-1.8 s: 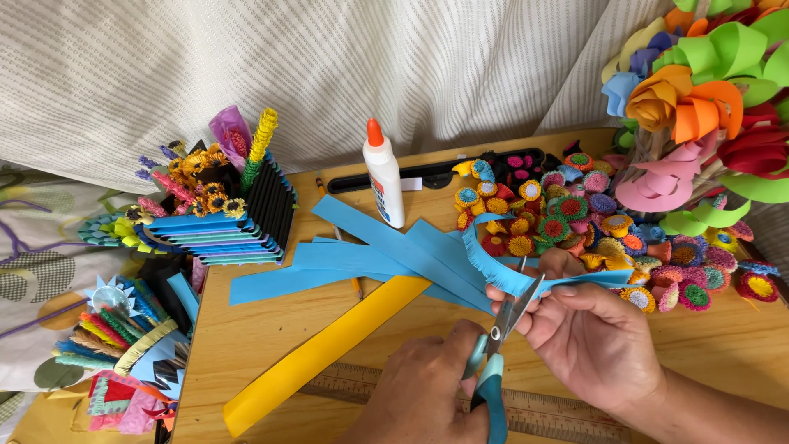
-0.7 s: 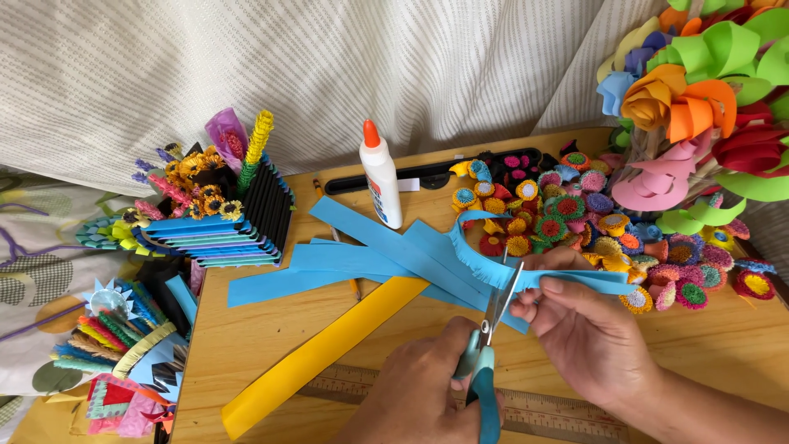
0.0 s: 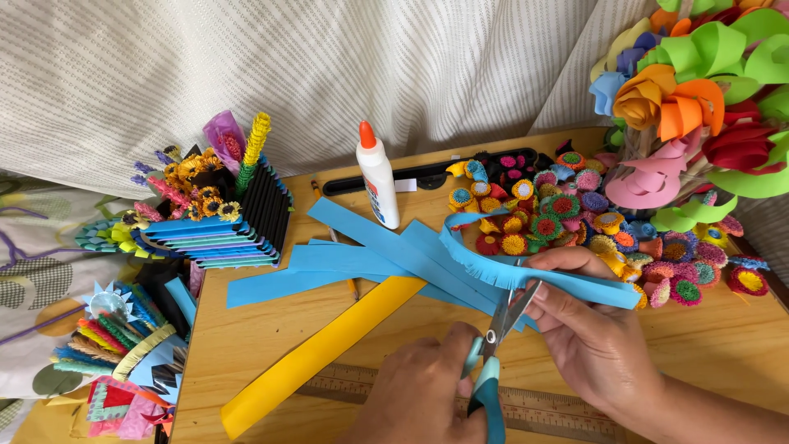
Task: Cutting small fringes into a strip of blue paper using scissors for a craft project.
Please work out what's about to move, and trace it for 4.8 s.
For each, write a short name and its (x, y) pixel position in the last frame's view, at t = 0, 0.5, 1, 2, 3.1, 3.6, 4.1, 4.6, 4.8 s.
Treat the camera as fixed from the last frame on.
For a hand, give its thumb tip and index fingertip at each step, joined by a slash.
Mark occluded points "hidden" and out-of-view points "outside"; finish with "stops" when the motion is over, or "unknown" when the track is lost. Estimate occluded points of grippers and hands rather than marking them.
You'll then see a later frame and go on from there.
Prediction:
left hand: (463, 404)/(470, 366) (461, 406)/(471, 361) (463, 407)/(476, 361) (461, 401)/(468, 362) (454, 398)/(464, 356) (454, 389)/(460, 357) (464, 395)/(469, 361) (464, 400)/(469, 365) (470, 400)/(470, 369)
right hand: (539, 289)/(538, 267) (534, 303)/(540, 284) (531, 302)/(541, 281) (525, 303)/(535, 286) (524, 297)/(538, 284) (520, 290)/(536, 275) (524, 296)/(541, 282) (524, 298)/(550, 291) (523, 297)/(550, 290)

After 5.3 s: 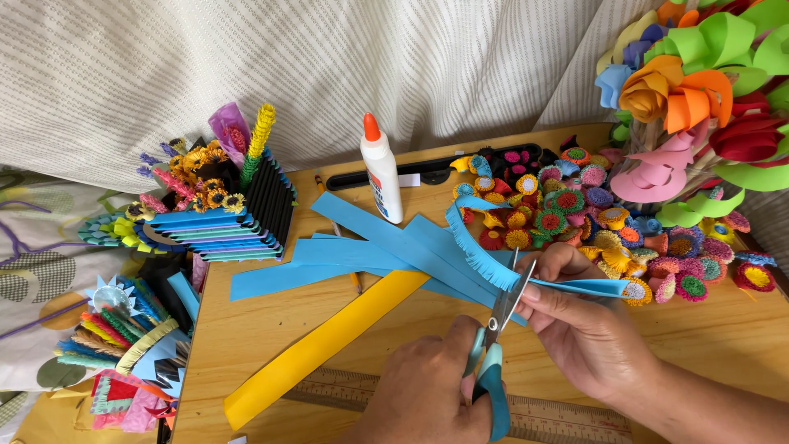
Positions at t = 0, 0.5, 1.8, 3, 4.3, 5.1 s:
right hand: (524, 292)/(553, 287) (525, 290)/(550, 287) (539, 287)/(537, 267) (532, 291)/(537, 271) (532, 288)/(537, 270) (532, 299)/(544, 276)

